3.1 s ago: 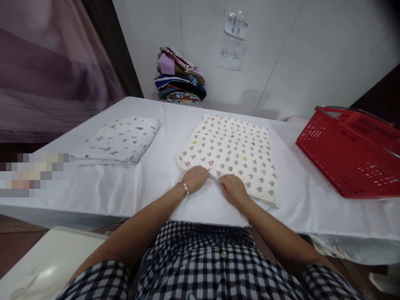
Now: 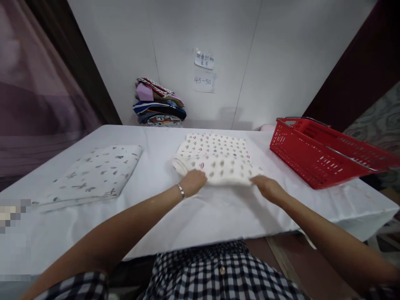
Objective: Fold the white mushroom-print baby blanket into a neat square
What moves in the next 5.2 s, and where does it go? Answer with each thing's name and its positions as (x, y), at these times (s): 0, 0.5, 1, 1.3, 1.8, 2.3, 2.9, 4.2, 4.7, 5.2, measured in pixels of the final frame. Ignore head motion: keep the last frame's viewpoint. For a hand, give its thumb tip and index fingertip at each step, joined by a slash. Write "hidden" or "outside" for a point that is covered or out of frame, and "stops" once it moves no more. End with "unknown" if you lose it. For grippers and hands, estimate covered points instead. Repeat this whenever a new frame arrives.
white mushroom-print baby blanket: (216, 159) (215, 161) (217, 173) (219, 175) (220, 175) (219, 174) (220, 173) (217, 171) stops
left hand: (201, 173)/(200, 177) (194, 191)/(198, 191) (194, 202)/(200, 195) (194, 203)/(198, 194) (167, 188)/(163, 182) (174, 184)/(170, 186) (169, 188)/(165, 186) (168, 190)/(164, 185) (169, 185)/(166, 180) (164, 187)/(164, 182)
right hand: (261, 181)/(251, 177) (261, 193)/(251, 191) (239, 207)/(230, 201) (204, 201)/(199, 197) (202, 204)/(197, 203) (199, 207)/(196, 204) (176, 182)/(176, 182) (181, 179)/(184, 185) (176, 184)/(174, 186) (177, 184)/(173, 183)

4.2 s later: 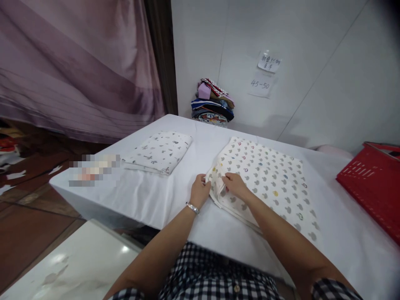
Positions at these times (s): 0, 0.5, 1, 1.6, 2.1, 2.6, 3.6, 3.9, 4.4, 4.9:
left hand: (209, 182)/(206, 177) (213, 179)/(211, 173) (207, 179)/(207, 174) (218, 172)/(216, 177) (215, 173)/(214, 176) (220, 179)/(220, 178) (213, 182)/(215, 182) (214, 183)/(217, 183) (213, 183)/(214, 181) (206, 183)/(205, 178)
right hand: (224, 177)/(226, 184) (218, 180)/(215, 181) (220, 181)/(215, 178) (234, 176)/(229, 170) (226, 177)/(223, 173) (221, 183)/(216, 174) (223, 183)/(219, 180) (218, 182)/(216, 182) (219, 190)/(210, 184) (278, 244)/(270, 228)

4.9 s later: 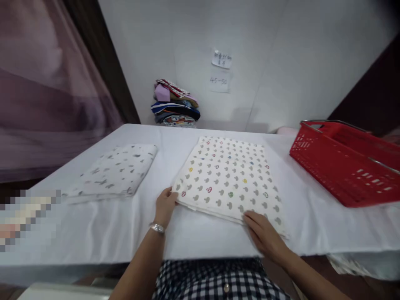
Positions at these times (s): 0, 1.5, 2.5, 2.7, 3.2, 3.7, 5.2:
white mushroom-print baby blanket: (230, 178) (250, 87) (228, 166) (227, 168) (225, 169) (223, 168) (220, 163)
left hand: (177, 193)/(176, 187) (192, 33)/(197, 37) (183, 189)/(183, 182) (181, 194)/(182, 185) (180, 195)/(178, 183) (181, 182)/(180, 179) (184, 187)/(186, 181)
right hand: (252, 229)/(243, 217) (338, 57)/(324, 72) (286, 203)/(276, 198) (285, 210)/(273, 206) (275, 207)/(264, 204) (204, 153)/(205, 147) (197, 136)/(197, 134)

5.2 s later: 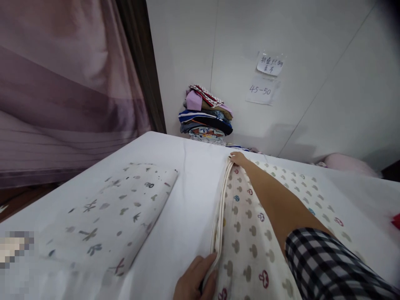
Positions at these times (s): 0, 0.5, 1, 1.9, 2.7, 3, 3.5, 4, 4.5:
white mushroom-print baby blanket: (272, 221) (270, 219) (274, 225) (287, 245) (325, 279) outside hidden outside (331, 194)

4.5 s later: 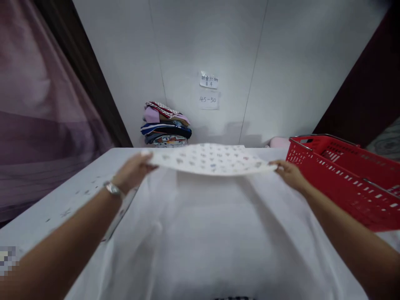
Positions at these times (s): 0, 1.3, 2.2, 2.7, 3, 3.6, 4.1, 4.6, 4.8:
white mushroom-print baby blanket: (214, 158) (213, 194) (212, 192) (212, 190) (212, 190) (212, 191) (211, 189) (217, 161) (221, 162)
left hand: (154, 157)/(157, 154) (194, 233)/(197, 229) (191, 221)/(196, 217) (189, 220)/(192, 220) (190, 223)/(193, 225) (187, 228)/(192, 227) (184, 226)/(189, 224) (180, 155)/(185, 153) (181, 173)/(187, 171)
right hand: (273, 169)/(270, 167) (238, 231)/(232, 225) (234, 221)/(230, 220) (235, 219)/(229, 217) (236, 223)/(228, 219) (245, 227)/(235, 222) (262, 226)/(250, 217) (269, 158)/(262, 153) (276, 171)/(267, 168)

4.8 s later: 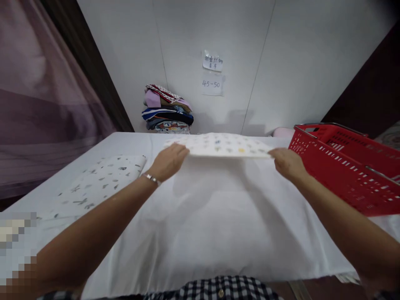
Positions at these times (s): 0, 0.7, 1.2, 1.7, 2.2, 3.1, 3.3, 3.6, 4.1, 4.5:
white mushroom-print baby blanket: (222, 145) (215, 176) (215, 176) (213, 178) (210, 178) (210, 177) (210, 178) (210, 177) (207, 178) (209, 174)
left hand: (182, 154)/(189, 153) (176, 211)/(183, 206) (165, 209)/(174, 205) (166, 218)/(172, 212) (165, 217)/(170, 210) (152, 218)/(162, 212) (150, 218)/(158, 209) (148, 219)/(152, 215) (148, 216)/(153, 212) (197, 201)/(200, 192)
right hand: (277, 156)/(268, 153) (272, 213)/(261, 210) (241, 213)/(234, 209) (212, 214)/(208, 211) (198, 212)/(195, 210) (198, 212)/(194, 211) (199, 212)/(193, 211) (206, 213)/(198, 210) (252, 215)/(245, 208) (221, 198)/(216, 190)

